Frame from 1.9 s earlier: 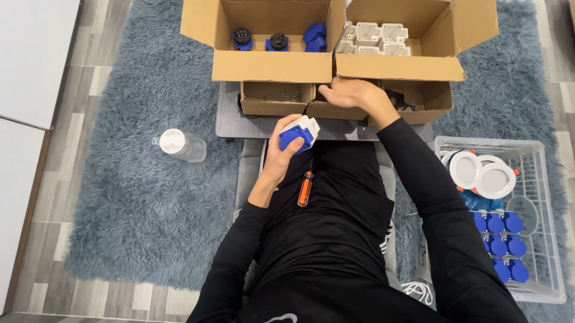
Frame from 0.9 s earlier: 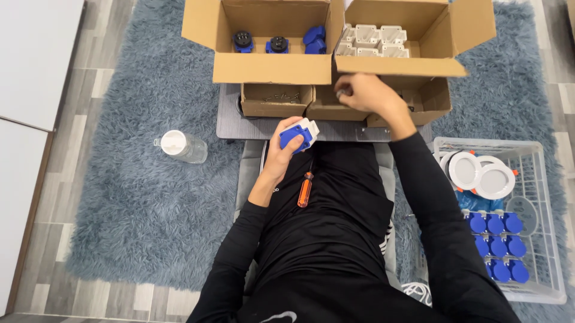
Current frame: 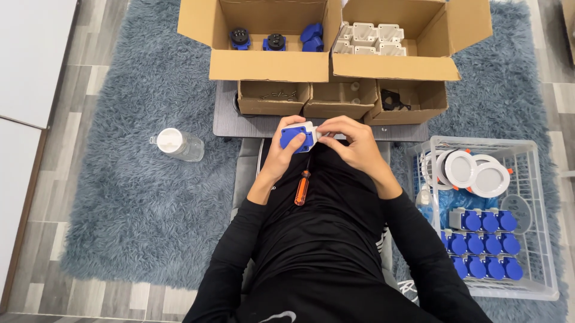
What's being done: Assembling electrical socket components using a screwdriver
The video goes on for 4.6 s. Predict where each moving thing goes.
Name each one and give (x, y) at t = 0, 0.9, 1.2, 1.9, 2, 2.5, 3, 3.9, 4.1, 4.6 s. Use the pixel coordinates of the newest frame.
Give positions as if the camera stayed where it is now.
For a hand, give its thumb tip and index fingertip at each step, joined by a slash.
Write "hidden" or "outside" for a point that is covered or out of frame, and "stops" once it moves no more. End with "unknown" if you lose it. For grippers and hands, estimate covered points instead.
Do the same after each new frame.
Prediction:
blue and white socket: (297, 137) (318, 152) (296, 136) (307, 132) (308, 131) (310, 130) stops
orange-handled screwdriver: (305, 179) (305, 179) (305, 179) (328, 160) (341, 150) (318, 98) (313, 92) (353, 91) (358, 90) (362, 89)
left hand: (303, 134)/(303, 119) (334, 164)/(322, 135) (309, 137)/(298, 123) (320, 145)/(307, 118) (321, 144)/(307, 117) (325, 144)/(309, 117) (325, 145)/(304, 115) (284, 101)/(285, 92) (282, 100)/(283, 94) (277, 102)/(282, 93)
right hand: (320, 138)/(318, 131) (330, 129)/(317, 144) (317, 184)/(306, 176) (331, 169)/(328, 154) (344, 157)/(350, 134) (325, 101)/(347, 85) (322, 94)/(338, 80) (384, 84)/(406, 74) (394, 82)/(416, 73) (407, 81)/(426, 72)

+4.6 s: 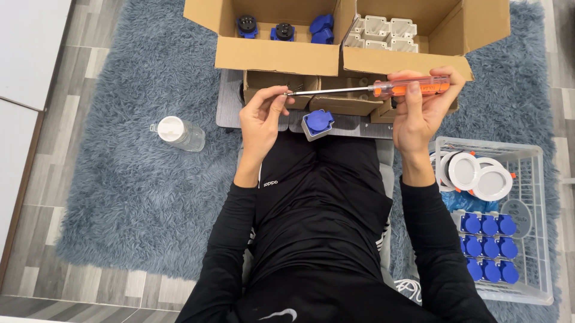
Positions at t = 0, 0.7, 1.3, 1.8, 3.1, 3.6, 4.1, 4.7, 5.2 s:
orange-handled screwdriver: (377, 88) (399, 84) (365, 88) (357, 90) (350, 96) (349, 94) (353, 100) (350, 99) (353, 94)
small metal screw: (286, 95) (312, 117) (330, 127) (330, 128) (329, 133) hidden hidden hidden hidden
left hand: (284, 95)/(289, 87) (311, 124)/(313, 115) (322, 146)/(327, 122) (321, 147)/(324, 121) stops
right hand: (419, 82)/(439, 73) (421, 72)/(474, 32) (371, 80)/(390, 47) (357, 91)/(366, 45) (344, 97)/(345, 55) (339, 94)/(348, 52) (360, 106)/(343, 56) (349, 100)/(338, 54) (333, 90)/(344, 51)

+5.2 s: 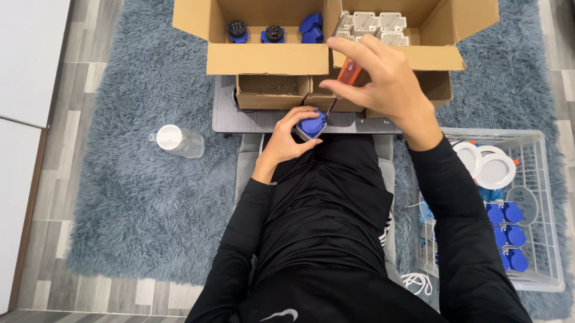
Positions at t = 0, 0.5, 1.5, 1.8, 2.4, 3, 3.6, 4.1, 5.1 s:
left hand: (318, 143)/(317, 116) (318, 143)/(318, 116) (318, 143)/(318, 116) (318, 144)/(319, 116) (319, 144)/(319, 116) (319, 144)/(319, 117) (324, 144)/(319, 115) (321, 137)/(316, 111) (291, 101)/(277, 81)
right hand: (324, 81)/(331, 40) (344, 95)/(332, 46) (327, 86)/(336, 47) (321, 86)/(328, 43) (326, 87)/(330, 47) (342, 102)/(329, 55) (327, 82)/(345, 42) (353, 68)/(377, 47) (360, 73)/(386, 58)

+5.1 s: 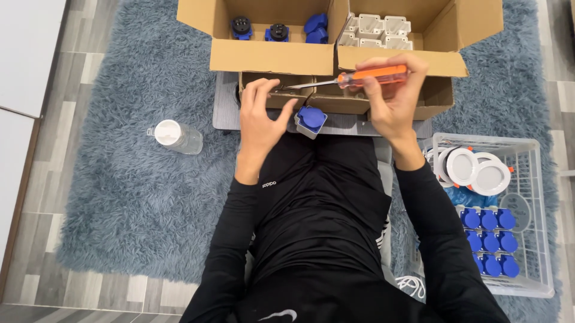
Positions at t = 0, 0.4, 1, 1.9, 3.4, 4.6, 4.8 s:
orange-handled screwdriver: (349, 80) (361, 82) (376, 83) (390, 86) (342, 82) stops
small metal screw: (282, 88) (282, 97) (287, 98) (327, 117) (321, 123) hidden hidden
left hand: (292, 101)/(279, 81) (286, 102)/(287, 92) (284, 106)/(282, 96) (311, 144)/(305, 112) (322, 146)/(315, 121) stops
right hand: (363, 76)/(390, 62) (388, 75)/(414, 63) (413, 72)/(435, 60) (402, 71)/(444, 39) (340, 84)/(347, 36) (321, 79)/(335, 37) (321, 78)/(336, 38)

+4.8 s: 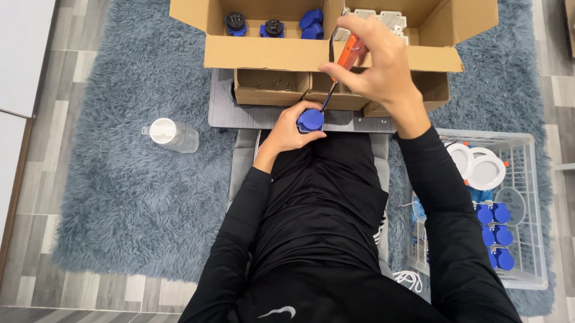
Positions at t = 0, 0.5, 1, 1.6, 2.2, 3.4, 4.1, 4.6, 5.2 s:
orange-handled screwdriver: (341, 66) (338, 71) (340, 69) (339, 68) (339, 68) (338, 72) (339, 69) (339, 73) (342, 79)
right hand: (323, 64)/(339, 21) (332, 76)/(333, 29) (345, 73)/(331, 20) (322, 54)/(334, 22) (323, 58)/(333, 29) (331, 74)/(331, 31) (337, 71)/(336, 24) (350, 83)/(334, 31) (342, 87)/(332, 44)

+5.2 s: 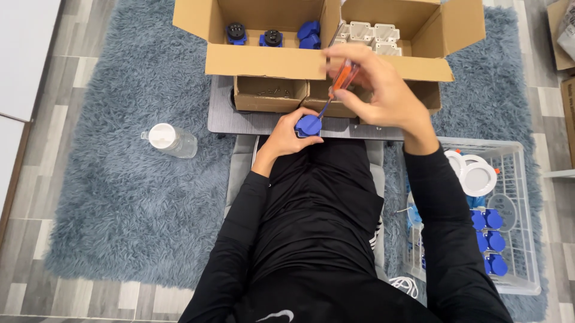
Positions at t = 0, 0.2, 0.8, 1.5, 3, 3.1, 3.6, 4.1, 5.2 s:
orange-handled screwdriver: (338, 87) (339, 89) (338, 86) (345, 62) (362, 72) (361, 72) (365, 72) (373, 76) (310, 88)
left hand: (320, 143)/(315, 119) (319, 143)/(315, 119) (319, 143)/(316, 119) (319, 141)/(317, 119) (285, 94)/(283, 81) (285, 92)/(285, 81) (284, 93)/(285, 83) (286, 99)/(291, 92) (313, 100)/(307, 65)
right hand: (338, 96)/(329, 55) (335, 93)/(334, 58) (341, 91)/(334, 49) (349, 56)/(373, 16) (384, 69)/(413, 51) (385, 70)/(413, 52) (391, 67)/(419, 52) (397, 71)/(432, 48) (336, 113)/(359, 66)

